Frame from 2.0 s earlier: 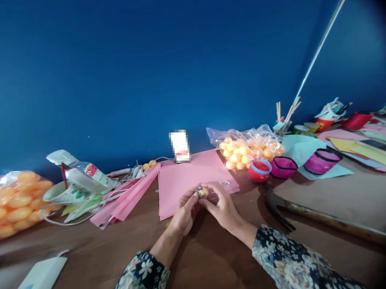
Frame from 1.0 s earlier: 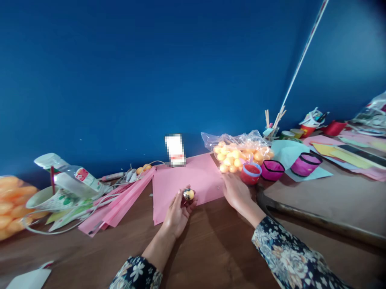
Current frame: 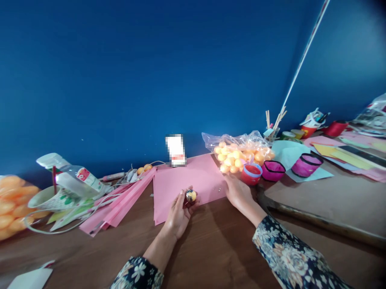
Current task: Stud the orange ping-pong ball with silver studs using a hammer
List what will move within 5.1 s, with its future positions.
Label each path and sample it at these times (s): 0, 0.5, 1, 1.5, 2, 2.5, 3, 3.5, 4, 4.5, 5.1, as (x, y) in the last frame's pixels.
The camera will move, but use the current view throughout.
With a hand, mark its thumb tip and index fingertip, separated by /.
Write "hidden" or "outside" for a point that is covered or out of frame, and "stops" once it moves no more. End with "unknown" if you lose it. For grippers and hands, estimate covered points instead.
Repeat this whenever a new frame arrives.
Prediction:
small silver stud: hidden hidden (218, 185) (203, 193) stops
left hand: (185, 191)/(191, 186) (185, 191)/(191, 186) (186, 190)/(191, 186) (189, 193)/(191, 186) (192, 195)/(191, 186) (193, 195)/(194, 188) (195, 196)/(195, 188) stops
right hand: (225, 184)/(222, 178) (223, 185)/(221, 182) (221, 183)/(218, 180) (207, 192)/(203, 194) (204, 193)/(202, 194) (204, 194)/(202, 195) (202, 194)/(200, 196) stops

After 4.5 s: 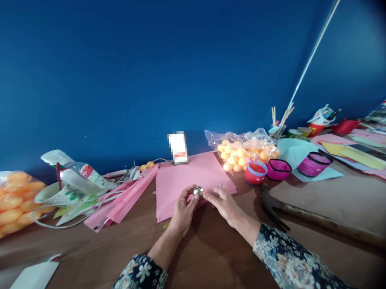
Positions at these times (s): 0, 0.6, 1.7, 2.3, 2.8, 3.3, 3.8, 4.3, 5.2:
left hand: (198, 195)/(196, 185) (198, 195)/(196, 186) (200, 196)/(198, 186) (198, 194)/(199, 186) (198, 194)/(201, 187) (202, 197)/(204, 189) (199, 194)/(202, 190) (196, 193)/(201, 189) (198, 194)/(203, 193)
right hand: (204, 193)/(202, 197) (204, 193)/(203, 198) (204, 193)/(205, 197) (204, 198)/(202, 190) (203, 201)/(201, 191) (203, 200)/(199, 190) (203, 203)/(197, 191) (202, 201)/(198, 187) (202, 203)/(196, 190)

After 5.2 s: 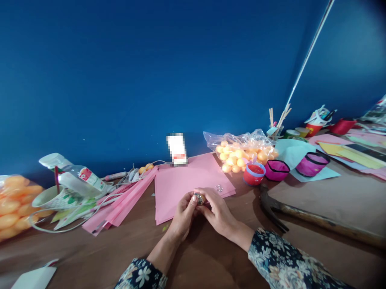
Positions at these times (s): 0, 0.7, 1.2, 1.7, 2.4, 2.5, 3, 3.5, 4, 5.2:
left hand: (197, 196)/(202, 195) (196, 196)/(204, 197) (200, 199)/(203, 189) (198, 197)/(197, 188) stops
right hand: (201, 205)/(195, 192) (200, 205)/(193, 191) (203, 204)/(196, 191) (206, 196)/(201, 192) (208, 196)/(201, 195) (208, 196)/(202, 195) (207, 196)/(201, 196) (208, 195)/(203, 196) (208, 196)/(202, 196) (202, 201)/(196, 194)

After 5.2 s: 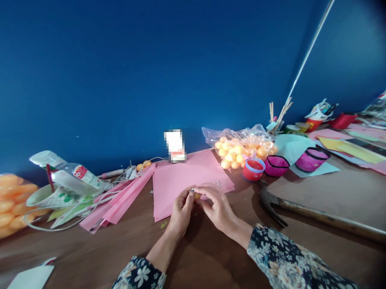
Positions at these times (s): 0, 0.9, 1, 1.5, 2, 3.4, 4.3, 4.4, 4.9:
left hand: (194, 192)/(197, 185) (193, 194)/(200, 197) (193, 194)/(201, 198) (192, 194)/(201, 196) (193, 195)/(199, 195) (188, 191)/(197, 201) (195, 195)/(196, 183) stops

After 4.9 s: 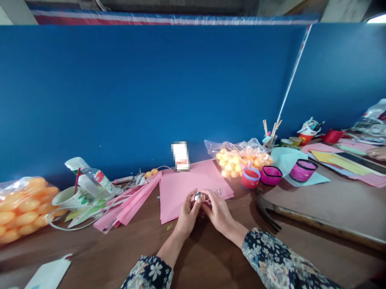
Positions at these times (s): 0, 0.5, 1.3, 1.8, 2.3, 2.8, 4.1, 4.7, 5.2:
claw hammer with wooden handle: (303, 218) (303, 218) (303, 218) (296, 222) (274, 237) (250, 231) (241, 230) (240, 232) (240, 233)
left hand: (201, 199)/(199, 189) (200, 200)/(201, 190) (196, 196)/(200, 193) (197, 196)/(201, 193) (195, 196)/(196, 188) (203, 203)/(200, 190) (205, 205)/(208, 203) (201, 200)/(204, 205) (206, 206)/(202, 206)
right hand: (203, 202)/(200, 193) (203, 201)/(199, 191) (293, 212)/(288, 197) (283, 220)/(280, 212) (269, 224)/(263, 228) (245, 223)/(245, 235) (241, 228)/(240, 240) (239, 239)/(234, 232) (240, 254)/(235, 234)

